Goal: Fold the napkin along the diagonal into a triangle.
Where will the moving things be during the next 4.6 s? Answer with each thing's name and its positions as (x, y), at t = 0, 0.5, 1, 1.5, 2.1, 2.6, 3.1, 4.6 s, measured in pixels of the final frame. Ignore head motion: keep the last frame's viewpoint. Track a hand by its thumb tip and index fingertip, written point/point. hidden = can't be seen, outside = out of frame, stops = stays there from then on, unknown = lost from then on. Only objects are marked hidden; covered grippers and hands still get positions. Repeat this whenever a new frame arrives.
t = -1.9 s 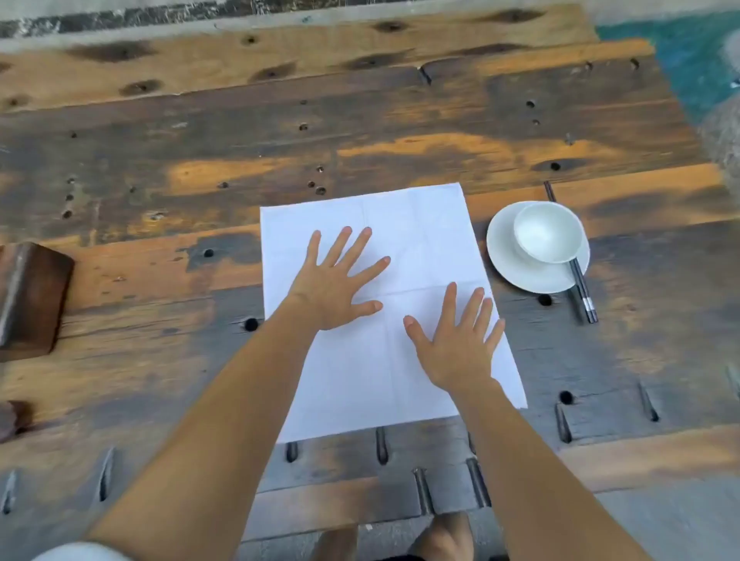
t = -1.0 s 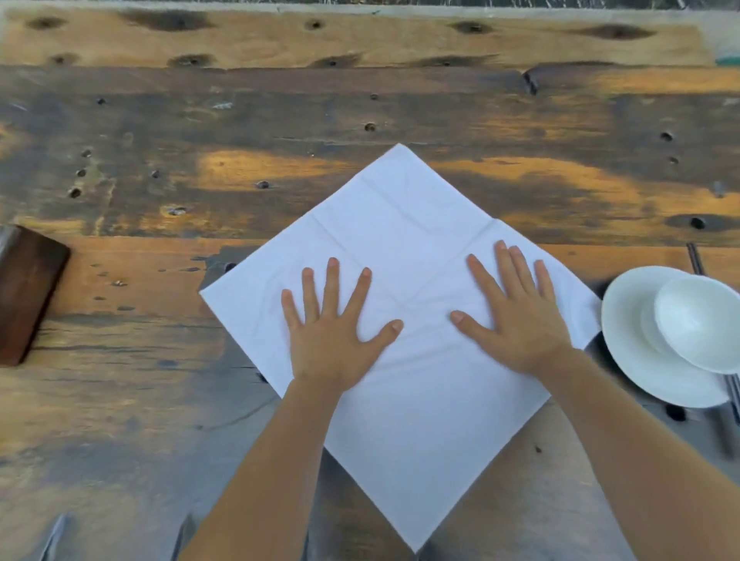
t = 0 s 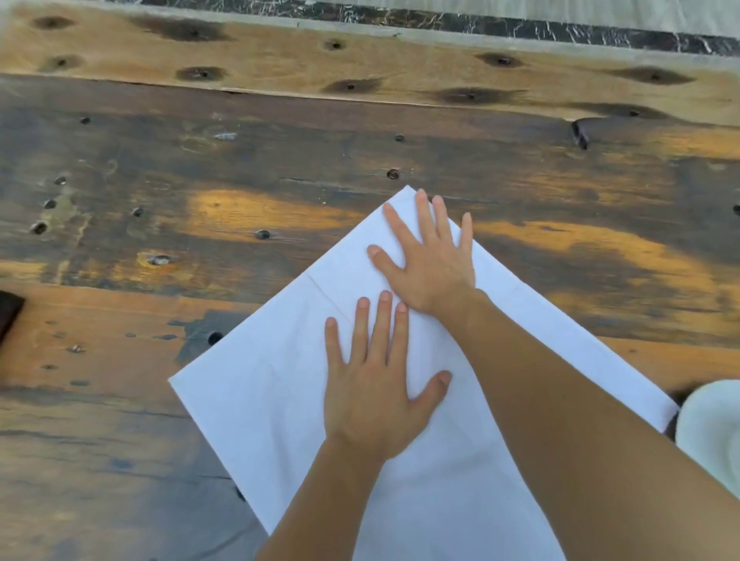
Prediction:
white cloth napkin: (422, 387) (422, 387) (422, 387) (422, 387) (422, 387) (422, 387) (422, 387) (383, 428)
left hand: (441, 367)/(397, 309) (334, 373)/(305, 321) (241, 389)/(208, 338) (254, 382)/(217, 337) (421, 366)/(417, 316) (328, 483)/(305, 416) (328, 487)/(301, 416) (340, 544)/outside
right hand: (376, 245)/(390, 205) (373, 230)/(397, 187) (338, 279)/(361, 232) (496, 372)/(518, 321) (531, 389)/(556, 342) (481, 410)/(512, 354) outside/(436, 556) (440, 557)/(432, 559)

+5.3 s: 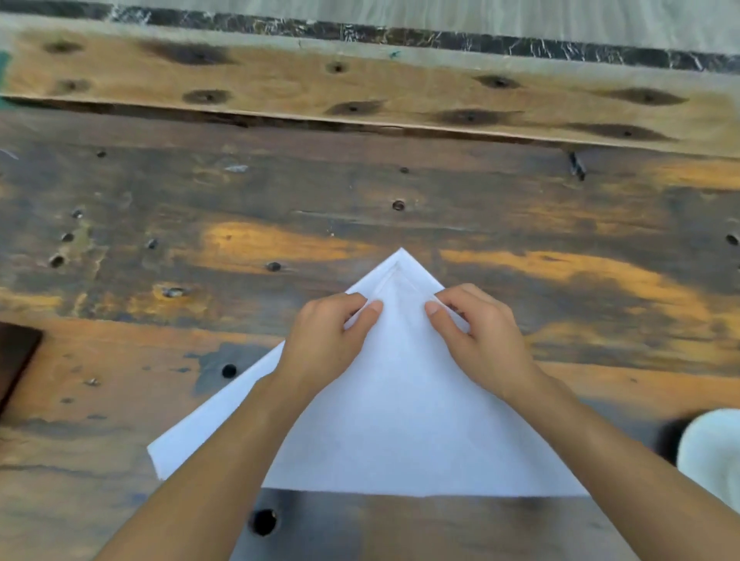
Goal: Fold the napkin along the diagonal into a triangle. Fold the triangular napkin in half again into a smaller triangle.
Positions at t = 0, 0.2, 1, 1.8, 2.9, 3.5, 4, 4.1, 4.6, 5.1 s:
white cloth napkin: (395, 405) (394, 393) (394, 383) (392, 382) (394, 383) (369, 394) stops
left hand: (372, 301)/(342, 329) (376, 282)/(341, 307) (364, 270)/(345, 294) (368, 369)/(359, 323) (358, 375)/(350, 324) (203, 381)/(207, 338) (226, 495)/(211, 434) (212, 503)/(187, 442) (218, 516)/(176, 435) (202, 494)/(185, 434)
right hand: (434, 305)/(430, 314) (434, 285)/(436, 298) (433, 274)/(450, 295) (433, 269)/(451, 291) (434, 276)/(456, 263) (433, 271)/(457, 260) (356, 298)/(377, 278) (241, 386)/(276, 340) (128, 489)/(181, 414) (229, 489)/(279, 419)

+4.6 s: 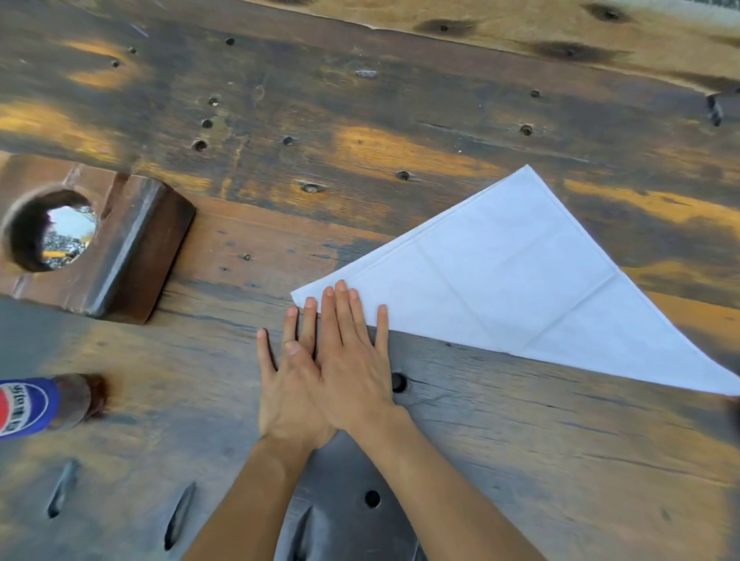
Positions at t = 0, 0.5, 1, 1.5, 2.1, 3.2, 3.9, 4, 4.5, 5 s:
left hand: (348, 379)/(325, 308) (350, 355)/(327, 309) (348, 362)/(335, 316) (431, 374)/(428, 327) (486, 363)/(490, 318) (523, 351)/(533, 310) (507, 350)/(514, 309) (477, 335)/(483, 295) (348, 301)/(334, 261) (347, 300)/(330, 260)
right hand: (296, 341)/(331, 290) (379, 352)/(413, 307) (437, 367)/(467, 321) (451, 372)/(487, 324) (491, 387)/(514, 338) (604, 389)/(634, 344) (637, 389)/(673, 353) (640, 388)/(681, 356) (633, 388)/(670, 362) (403, 269)/(425, 228)

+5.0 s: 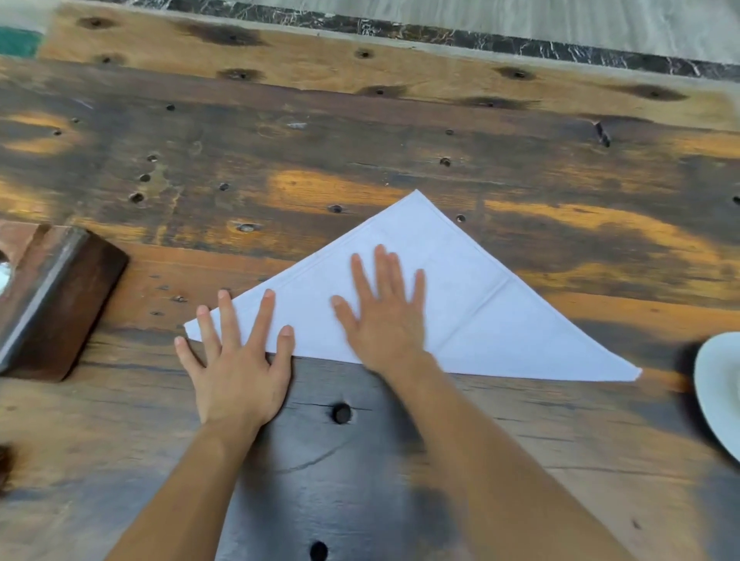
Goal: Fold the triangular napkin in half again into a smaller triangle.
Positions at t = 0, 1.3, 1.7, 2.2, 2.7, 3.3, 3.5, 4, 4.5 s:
white cloth napkin: (414, 303) (431, 296) (493, 270) (551, 293) (541, 297) (548, 285) (538, 269) (496, 257) (487, 261)
left hand: (283, 331)/(265, 293) (426, 350)/(417, 311) (507, 342)/(483, 293) (545, 378)/(509, 334) (555, 446)/(534, 402) (523, 353)/(515, 365) (517, 324)/(504, 341) (472, 322)/(471, 312) (474, 307)/(464, 306)
right hand: (339, 295)/(360, 255) (539, 319)/(568, 290) (549, 370)/(580, 331) (572, 492)/(590, 431) (591, 431)/(602, 436) (629, 387)/(620, 359) (601, 320)/(610, 313) (562, 239)/(557, 253) (550, 246)/(568, 241)

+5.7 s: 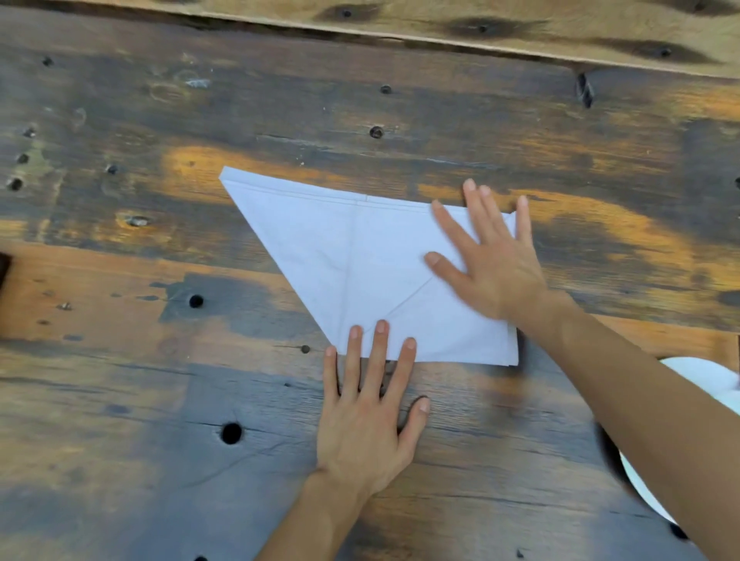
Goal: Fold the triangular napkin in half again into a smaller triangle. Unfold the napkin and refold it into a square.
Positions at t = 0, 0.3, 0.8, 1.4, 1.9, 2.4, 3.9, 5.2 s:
white cloth napkin: (393, 275) (393, 275) (393, 275) (393, 279) (335, 327) (324, 330) (316, 348) (316, 348)
left hand: (419, 397)/(403, 339) (421, 398)/(404, 338) (373, 399)/(349, 342) (379, 398)/(366, 350) (288, 436)/(283, 395) (292, 439)/(254, 376) (306, 428)/(239, 371) (299, 464)/(226, 369)
right hand: (432, 252)/(441, 203) (467, 230)/(488, 187) (340, 394)/(379, 326) (421, 406)/(458, 333) (256, 469)/(281, 379) (214, 445)/(254, 367) (396, 439)/(436, 368) (236, 529)/(262, 416)

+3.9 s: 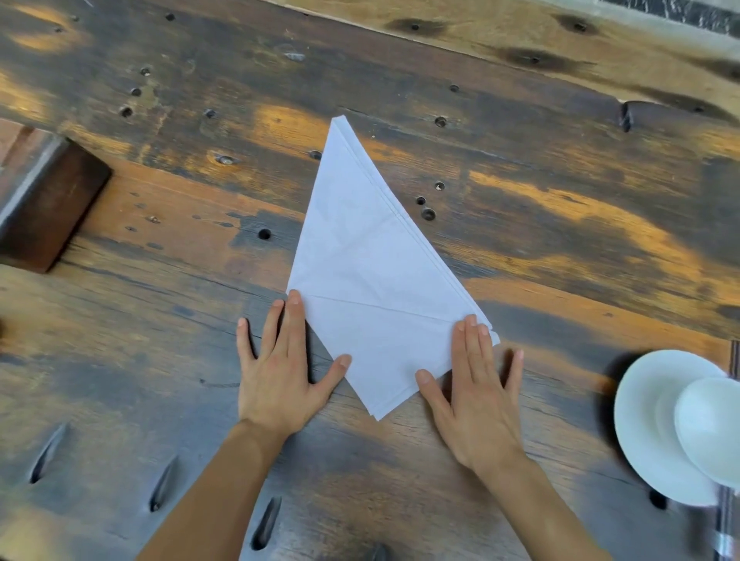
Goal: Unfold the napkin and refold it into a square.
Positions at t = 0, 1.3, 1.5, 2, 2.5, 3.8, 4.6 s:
white cloth napkin: (376, 283) (376, 283) (376, 283) (374, 281) (405, 322) (446, 323) (460, 322)
left hand: (344, 354)/(295, 295) (333, 384)/(285, 291) (339, 388)/(284, 286) (338, 391)/(286, 287) (355, 369)/(331, 293) (472, 215)/(462, 198) (459, 251)/(466, 239)
right hand: (425, 370)/(465, 322) (282, 414)/(308, 336) (297, 435)/(326, 354) (337, 488)/(360, 402) (302, 545)/(346, 448) (530, 223)/(531, 226) (584, 225)/(578, 216)

